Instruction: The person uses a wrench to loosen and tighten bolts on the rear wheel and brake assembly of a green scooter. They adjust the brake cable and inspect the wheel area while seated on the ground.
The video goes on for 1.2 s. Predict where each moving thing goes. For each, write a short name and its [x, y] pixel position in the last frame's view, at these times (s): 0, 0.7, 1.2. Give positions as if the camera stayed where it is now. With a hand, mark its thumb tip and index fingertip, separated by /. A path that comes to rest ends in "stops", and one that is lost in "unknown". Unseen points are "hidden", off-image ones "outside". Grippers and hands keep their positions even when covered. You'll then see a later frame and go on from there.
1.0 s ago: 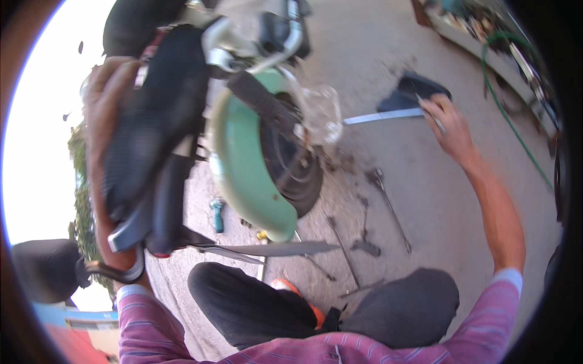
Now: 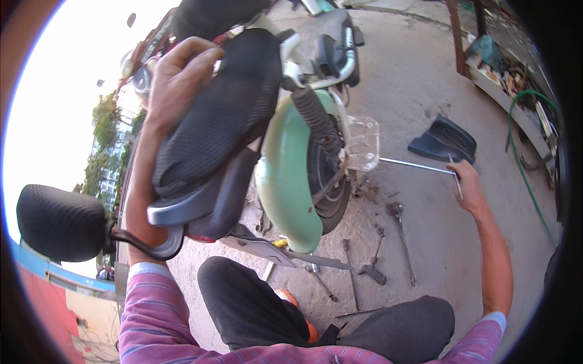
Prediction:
silver T-handle socket wrench: [419, 166] [420, 170] [426, 213]
left hand: [214, 51]/[222, 54] [215, 58]/[220, 45] [204, 57]/[207, 60]
right hand: [456, 177]/[451, 163] [452, 193]/[447, 186] [461, 213]/[466, 205]

